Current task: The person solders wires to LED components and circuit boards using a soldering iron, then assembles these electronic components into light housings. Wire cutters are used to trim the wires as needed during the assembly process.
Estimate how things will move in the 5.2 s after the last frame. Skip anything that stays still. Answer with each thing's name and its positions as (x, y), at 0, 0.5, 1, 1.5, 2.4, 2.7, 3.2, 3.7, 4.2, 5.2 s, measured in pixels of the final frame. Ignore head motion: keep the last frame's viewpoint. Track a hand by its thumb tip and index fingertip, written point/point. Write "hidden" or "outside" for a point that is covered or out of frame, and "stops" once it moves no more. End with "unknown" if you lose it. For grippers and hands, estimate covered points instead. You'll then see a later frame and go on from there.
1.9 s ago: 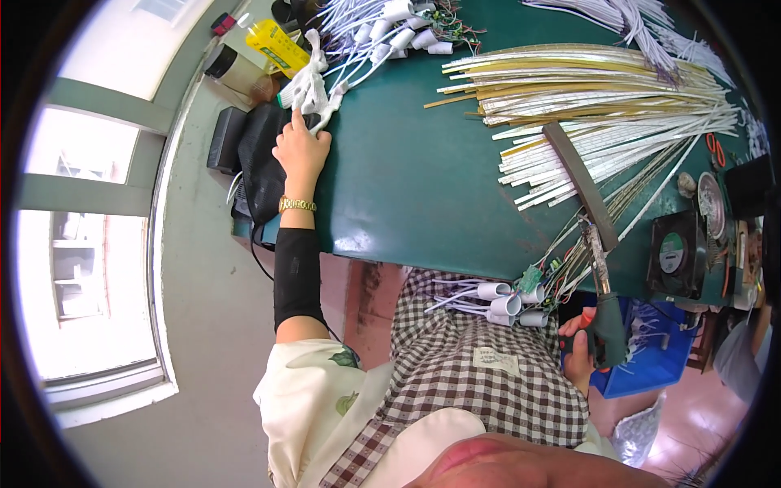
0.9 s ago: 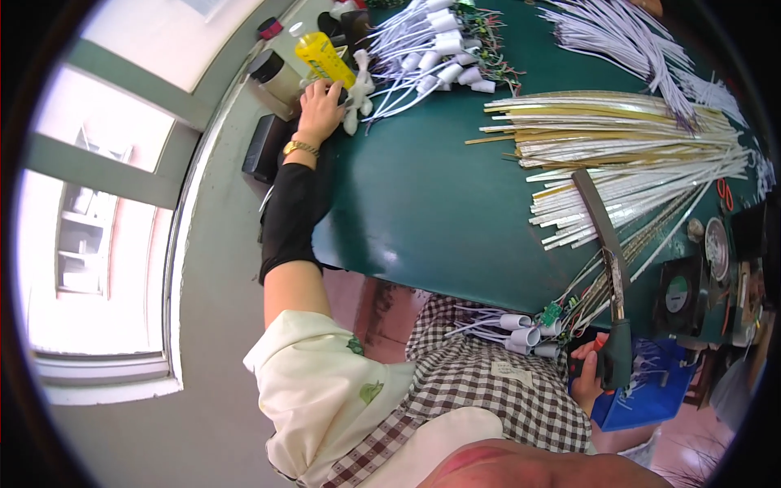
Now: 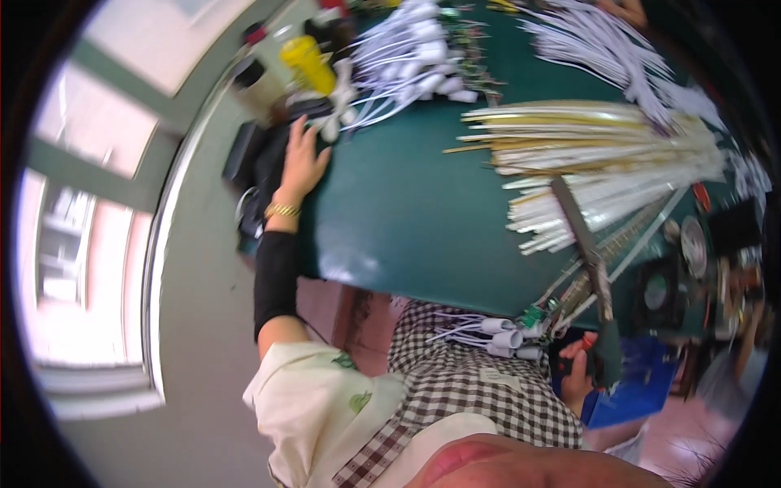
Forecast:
green soldering gun with orange trigger: (605, 342) (603, 355) (594, 349) (579, 296) (592, 308) (591, 311) (591, 312) (592, 315) (603, 317) (600, 314)
green circuit board with white cap and cable: hidden hidden (477, 112) (529, 292) (521, 322) (524, 327) (530, 323) (531, 320) (534, 327) (529, 322)
left hand: (332, 149)/(321, 126) (450, 71)/(463, 49) (473, 115)/(483, 107) (535, 288)/(529, 296) (518, 333)/(523, 320) (522, 339)/(528, 324) (534, 336)/(539, 322) (535, 317)/(539, 319) (545, 334)/(556, 315) (540, 322)/(545, 316)
right hand: (580, 352)/(588, 334) (577, 359)/(586, 342) (567, 356)/(575, 338) (536, 322)/(554, 293) (545, 326)/(567, 297) (550, 326)/(565, 301) (554, 328)/(567, 301) (546, 333)/(566, 303) (559, 327)/(577, 303) (555, 327)/(565, 309)

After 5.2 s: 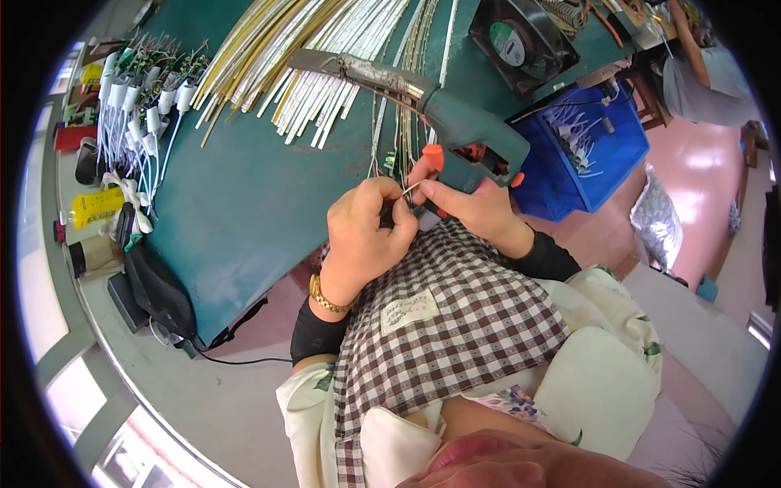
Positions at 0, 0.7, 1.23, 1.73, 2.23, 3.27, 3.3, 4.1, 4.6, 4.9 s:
green soldering gun with orange trigger: (464, 126) (461, 125) (459, 145) (466, 157) (466, 178) (454, 189) (455, 189) (468, 178) (452, 179) (447, 182)
green circuit board with white cap and cable: (386, 212) (380, 207) (331, 192) (296, 182) (296, 184) (302, 178) stops
left hand: (401, 197)/(394, 191) (410, 196)/(389, 153) (336, 224)/(340, 215) (313, 159)/(310, 158) (313, 169)/(310, 168) stops
right hand: (422, 188)/(414, 159) (415, 190)/(415, 135) (412, 200)/(405, 157) (443, 204)/(433, 170) (451, 215)/(431, 182) (448, 228)/(429, 206) (449, 229)/(431, 206) (453, 218)/(437, 188) (443, 218)/(428, 195) (445, 220)/(426, 201)

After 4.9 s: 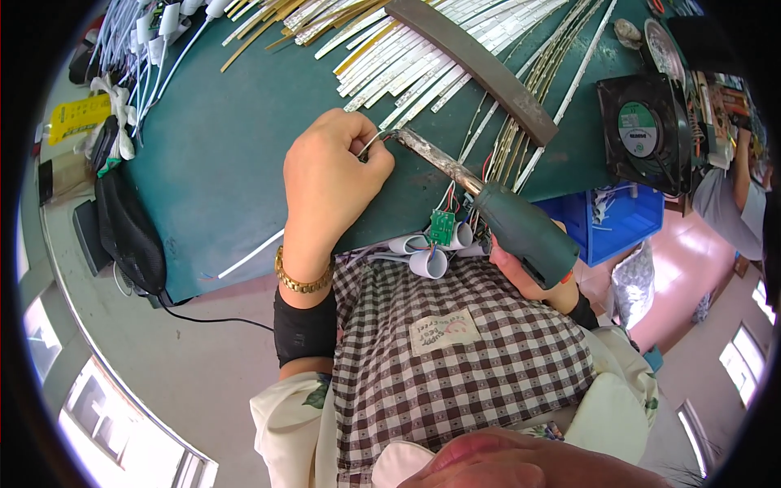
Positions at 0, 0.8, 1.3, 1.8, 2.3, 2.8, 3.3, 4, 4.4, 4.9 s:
green soldering gun with orange trigger: (512, 220) (520, 217) (541, 211) (540, 214) (532, 213) (536, 214) (539, 213) stops
green circuit board with white cap and cable: (351, 152) (352, 153) (352, 153) (353, 153) (350, 154) (350, 153) (353, 152) (359, 158) (345, 170) (333, 188)
left hand: (373, 149)/(367, 145) (374, 148)/(368, 144) (375, 149)/(369, 145) (372, 147)/(368, 145) (368, 148)/(364, 145) (370, 148)/(364, 146) (372, 147)/(369, 145) (373, 144)/(366, 139) (380, 139)/(372, 129) (384, 133)/(378, 139)
right hand: (493, 256)/(485, 232) (494, 252)/(488, 224) (504, 248)/(502, 227) (502, 248)/(500, 206) (496, 247)/(494, 208) (495, 246)/(497, 214) (498, 242)/(495, 224) (500, 243)/(499, 207) stops

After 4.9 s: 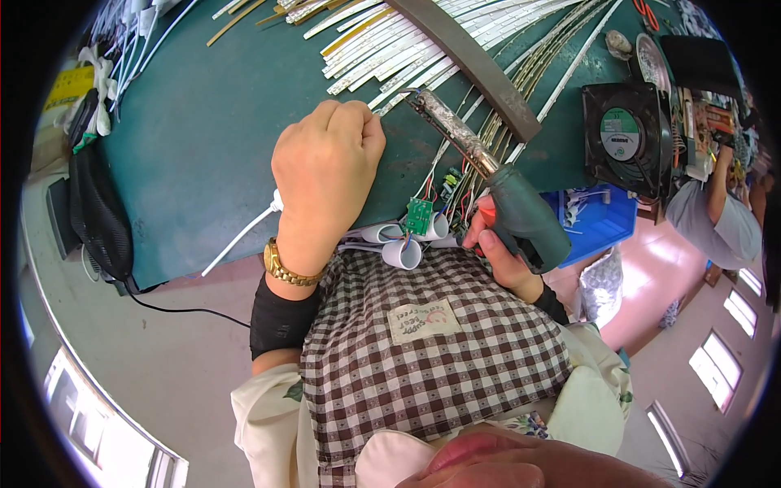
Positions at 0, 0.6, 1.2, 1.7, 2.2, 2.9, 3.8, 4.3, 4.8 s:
green soldering gun with orange trigger: (520, 205) (501, 223) (513, 226) (515, 226) (529, 225) (535, 224) (522, 227) (525, 223) (524, 198)
green circuit board with white cap and cable: hidden hidden hidden hidden hidden hidden (264, 140) (254, 154) (409, 279)
left hand: (368, 119)/(362, 124) (368, 125)/(360, 129) (370, 125)/(361, 129) (369, 126)/(360, 130) (370, 128)/(361, 132) outside (293, 145)/(278, 128) (280, 137)/(276, 124) (433, 266)/(430, 270)
right hand: (473, 237)/(473, 199) (467, 249)/(467, 213) (473, 248)/(470, 221) (476, 251)/(478, 215) (481, 249)/(483, 215) (491, 252)/(493, 213) (479, 256)/(482, 222) (481, 253)/(485, 220) (459, 265)/(467, 195)

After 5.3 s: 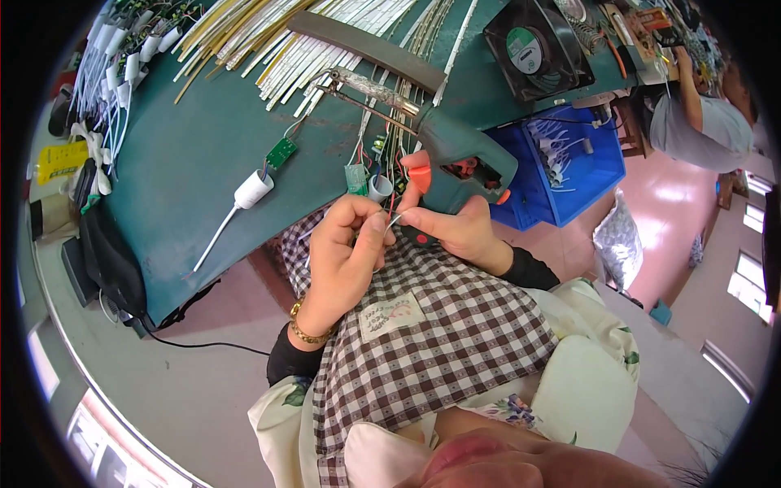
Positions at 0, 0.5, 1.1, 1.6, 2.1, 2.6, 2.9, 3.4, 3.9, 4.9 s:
green soldering gun with orange trigger: (454, 144) (437, 154) (447, 169) (483, 126) (489, 120) (498, 156) (492, 178) (492, 196) (481, 202) (485, 190)
green circuit board with white cap and cable: (362, 238) (368, 240) (379, 243) (377, 229) (315, 153) (310, 148) stops
left hand: (379, 216)/(383, 219) (390, 223)/(385, 225) (404, 235)/(396, 223) (403, 213)/(400, 210) (331, 114)/(327, 113) (322, 127)/(318, 126) (320, 131)/(314, 128) stops
right hand: (404, 217)/(407, 158) (400, 227)/(390, 161) (406, 218)/(398, 162) (425, 195)/(427, 129) (447, 170)/(442, 130) (448, 199)/(448, 156) (443, 215)/(443, 190) (451, 227)/(447, 209) (452, 225)/(454, 217) (449, 217)/(446, 209)

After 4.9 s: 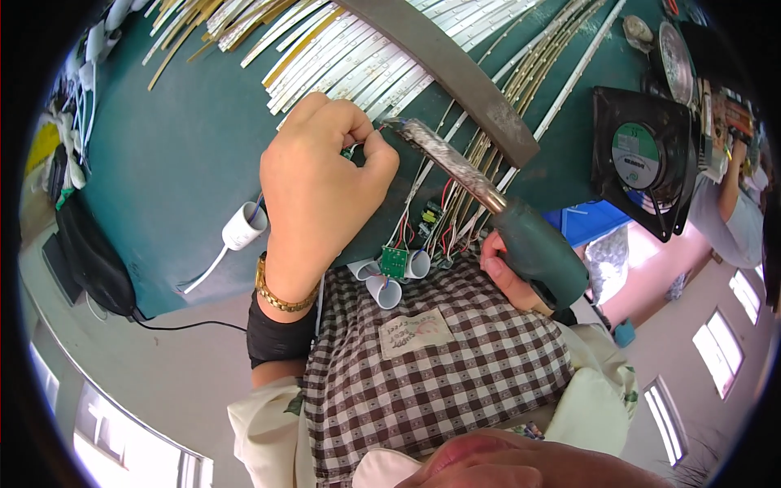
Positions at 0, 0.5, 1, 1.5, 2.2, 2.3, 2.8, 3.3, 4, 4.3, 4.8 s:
green soldering gun with orange trigger: (531, 240) (547, 241) (566, 239) (555, 240) (551, 241) (543, 238) (505, 228) (518, 231) (543, 226) (550, 226) (538, 223)
green circuit board with white cap and cable: (348, 162) (351, 163) (356, 161) (344, 170) (327, 204) (330, 198) (341, 194) (342, 201) (342, 196) (346, 192) (345, 180)
left hand: (367, 139)/(360, 139) (370, 141)/(364, 142) (376, 138)/(366, 138) (369, 141)/(367, 134) (363, 145)/(353, 140) (361, 135)/(350, 134) (363, 135)/(352, 136) (365, 135)/(352, 134) (364, 128)/(351, 128) (367, 123)/(355, 123) (366, 110)/(356, 109)
right hand: (487, 256)/(488, 248) (493, 261)/(497, 228) (508, 260)/(516, 224) (501, 259)/(514, 225) (498, 259)/(511, 225) (494, 257)/(506, 223) (472, 248)/(470, 231) (477, 249)/(479, 233) (490, 245)/(499, 212) (495, 246)/(506, 212) (489, 241)/(497, 212)

